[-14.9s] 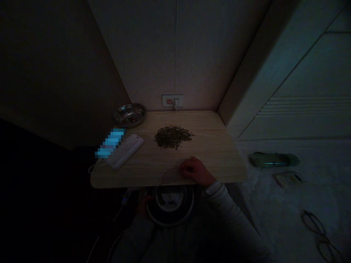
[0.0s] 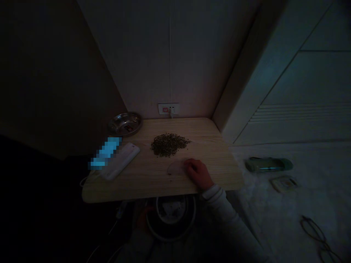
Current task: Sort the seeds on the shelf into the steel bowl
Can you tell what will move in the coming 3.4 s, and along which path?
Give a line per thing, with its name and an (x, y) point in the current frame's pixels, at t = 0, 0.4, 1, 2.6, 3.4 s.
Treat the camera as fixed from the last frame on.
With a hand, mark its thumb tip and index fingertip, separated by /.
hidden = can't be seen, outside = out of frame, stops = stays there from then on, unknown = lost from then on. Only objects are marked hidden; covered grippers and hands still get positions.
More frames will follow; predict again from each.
clear plastic scraper: (176, 168) (176, 172) (174, 186) (176, 172) (176, 176)
right hand: (188, 167)/(183, 165) (188, 170)/(183, 169) (186, 181)/(183, 182) (189, 172)/(184, 171) (187, 174)/(183, 173)

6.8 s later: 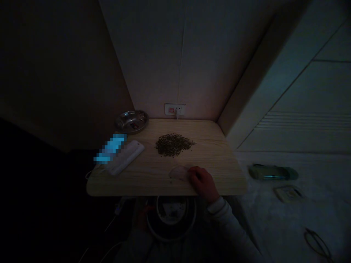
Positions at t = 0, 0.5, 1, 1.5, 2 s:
clear plastic scraper: (179, 172) (176, 178) (175, 186) (179, 173) (178, 176)
right hand: (192, 174)/(188, 173) (189, 178)/(185, 176) (186, 181)/(182, 180) (192, 174)/(188, 171) (191, 175)/(187, 173)

